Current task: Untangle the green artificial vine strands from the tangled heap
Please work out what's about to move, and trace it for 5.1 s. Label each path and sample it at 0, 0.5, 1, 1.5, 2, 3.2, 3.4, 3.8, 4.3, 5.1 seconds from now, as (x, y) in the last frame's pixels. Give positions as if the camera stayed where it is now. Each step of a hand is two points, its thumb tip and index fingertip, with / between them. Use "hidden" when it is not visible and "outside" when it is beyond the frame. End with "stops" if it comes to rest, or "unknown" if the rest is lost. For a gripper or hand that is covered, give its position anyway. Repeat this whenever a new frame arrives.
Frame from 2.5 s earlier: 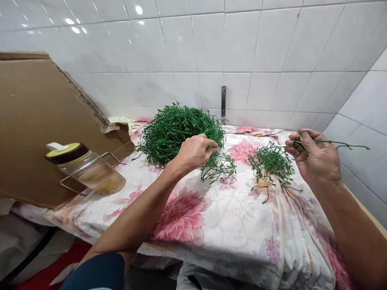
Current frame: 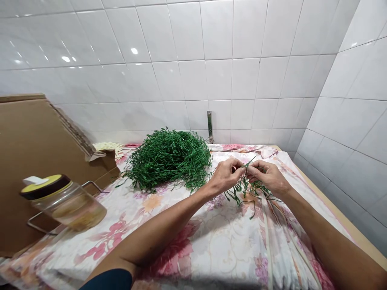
small tangled bunch of green vine strands: (240, 184) (240, 185) (237, 184) (236, 187) (238, 184) (236, 184) (236, 185) (233, 189) (234, 187) (233, 179)
left hand: (246, 169)/(244, 172) (246, 166)/(242, 174) (246, 169)/(240, 175) (245, 173)/(243, 176) (245, 170)/(241, 175) (244, 172)/(240, 179) (244, 173)/(240, 180) (246, 176)/(239, 182) (245, 174)/(239, 179) (242, 165)/(236, 171)
right hand: (248, 168)/(248, 172) (246, 171)/(247, 172) (250, 168)/(246, 169) (242, 175)/(242, 176) (245, 173)/(245, 174) (243, 172)/(242, 174) (244, 173)/(243, 177) (244, 176)/(245, 181) (244, 174)/(247, 179) (256, 168)/(258, 170)

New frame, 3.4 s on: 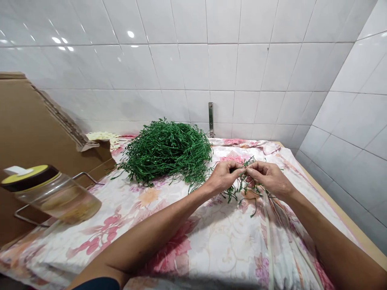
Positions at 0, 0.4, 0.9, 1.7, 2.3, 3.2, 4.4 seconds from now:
small tangled bunch of green vine strands: (238, 182) (235, 186) (236, 184) (235, 176) (224, 175) (241, 183) (240, 181)
left hand: (247, 170)/(242, 177) (249, 174)/(241, 179) (249, 172)/(242, 176) (246, 162)/(239, 168) (236, 155)/(231, 160) (248, 168)/(245, 172) (245, 169)/(243, 173)
right hand: (247, 170)/(246, 174) (248, 174)/(248, 178) (248, 171)/(250, 177) (259, 165)/(261, 168) (271, 171)/(277, 171) (246, 171)/(247, 172) (247, 172)/(247, 171)

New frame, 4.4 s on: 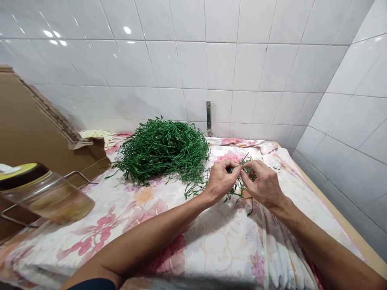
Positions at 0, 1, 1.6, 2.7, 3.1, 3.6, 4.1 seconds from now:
left hand: (242, 168)/(240, 172) (242, 171)/(238, 176) (237, 159)/(237, 168) (245, 166)/(242, 174) (245, 168)/(240, 176) (246, 170)/(243, 176) (245, 174)/(245, 178)
right hand: (244, 171)/(243, 170) (251, 169)/(249, 170) (271, 166)/(268, 167) (245, 173)/(245, 176) (248, 172)/(246, 174) (247, 174)/(248, 176) (247, 175)/(250, 179)

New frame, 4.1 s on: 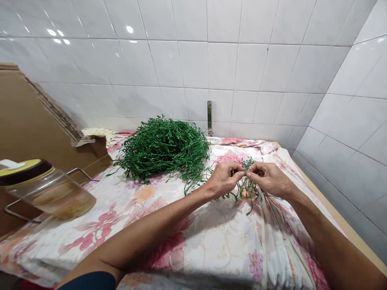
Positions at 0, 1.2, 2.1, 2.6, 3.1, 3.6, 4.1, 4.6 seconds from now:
small tangled bunch of green vine strands: (240, 182) (239, 183) (221, 180) (233, 188) (234, 186) (235, 181) (238, 182) (239, 183)
left hand: (244, 173)/(245, 178) (239, 173)/(237, 178) (236, 162)/(230, 168) (246, 169)/(242, 176) (245, 168)/(242, 172) (243, 167)/(242, 172) (244, 165)/(245, 167) (247, 165)/(246, 168)
right hand: (247, 174)/(249, 178) (245, 175)/(245, 178) (265, 169)/(263, 170) (243, 173)/(243, 169) (247, 170)/(244, 171) (244, 172)/(241, 172) stops

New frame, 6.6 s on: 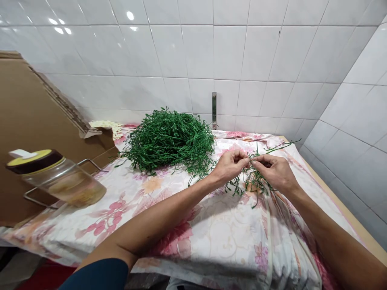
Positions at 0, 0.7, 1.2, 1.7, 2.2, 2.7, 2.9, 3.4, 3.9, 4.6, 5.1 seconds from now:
small tangled bunch of green vine strands: (245, 172) (246, 176) (251, 174) (243, 173) (229, 165) (245, 168) (247, 170) (246, 167) (245, 165) (241, 166) (242, 172)
left hand: (252, 160)/(249, 162) (250, 161)/(249, 167) (246, 162)/(247, 165) (250, 154)/(247, 158) (240, 145)/(238, 149) (248, 155)/(246, 157) (251, 157)/(248, 160) (250, 155)/(249, 156) (248, 155)/(249, 155) (249, 157)/(245, 162) (248, 165)/(240, 172)
right hand: (252, 162)/(250, 163) (252, 161)/(250, 162) (254, 163)/(252, 164) (280, 149)/(280, 150) (289, 163)/(287, 167) (254, 166)/(255, 161) (244, 169)/(249, 169) (245, 165)/(249, 172) (251, 159)/(248, 164) (252, 157)/(250, 163) (254, 164)/(250, 165)

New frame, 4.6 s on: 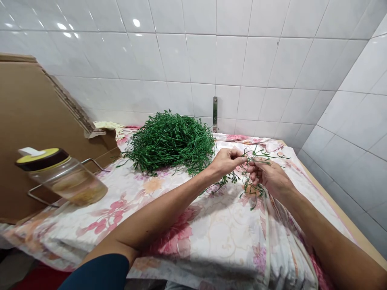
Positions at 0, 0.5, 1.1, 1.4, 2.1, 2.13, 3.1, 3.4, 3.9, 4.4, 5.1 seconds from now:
small tangled bunch of green vine strands: (241, 168) (241, 173) (242, 176) (242, 176) (241, 177) (241, 177) (250, 172) (223, 178) (224, 176) (235, 179) (236, 178)
left hand: (249, 159)/(244, 164) (247, 167)/(239, 173) (248, 170)/(238, 175) (248, 169)/(240, 176) (248, 168)/(243, 173) (248, 168)/(243, 173) (246, 168)/(246, 170) (242, 159)/(235, 165) (244, 157)/(236, 165) (251, 162)/(244, 169) (249, 160)/(243, 166)
right hand: (251, 159)/(249, 165) (253, 166)/(249, 167) (252, 172)/(248, 172) (252, 173)/(249, 172) (249, 173)/(251, 177) (249, 173)/(251, 177) (258, 168)/(260, 170) (282, 150)/(285, 153) (266, 162)/(265, 164) (250, 166)/(249, 165) (251, 165)/(249, 166)

